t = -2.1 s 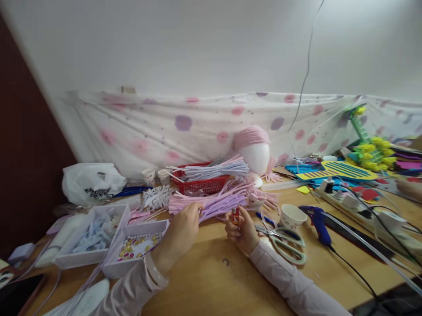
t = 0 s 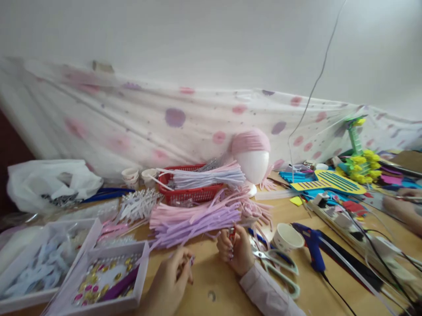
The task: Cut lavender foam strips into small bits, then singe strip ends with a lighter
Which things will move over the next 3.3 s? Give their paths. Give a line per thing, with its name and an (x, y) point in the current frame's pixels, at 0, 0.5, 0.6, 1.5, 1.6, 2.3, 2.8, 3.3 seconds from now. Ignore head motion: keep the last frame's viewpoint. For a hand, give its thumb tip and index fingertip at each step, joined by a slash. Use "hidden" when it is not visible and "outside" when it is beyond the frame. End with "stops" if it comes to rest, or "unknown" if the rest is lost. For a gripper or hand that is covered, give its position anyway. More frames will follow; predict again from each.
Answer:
red lighter: (232, 235) (226, 238) (225, 237) (221, 242) (219, 243) (219, 246) (222, 247) (213, 257)
right hand: (234, 221)/(232, 242) (227, 226)/(226, 248) (226, 227)/(225, 250) (221, 231)/(220, 252) (219, 232)/(218, 252) (199, 251)/(201, 252) (221, 234)/(220, 256) (210, 244)/(211, 264)

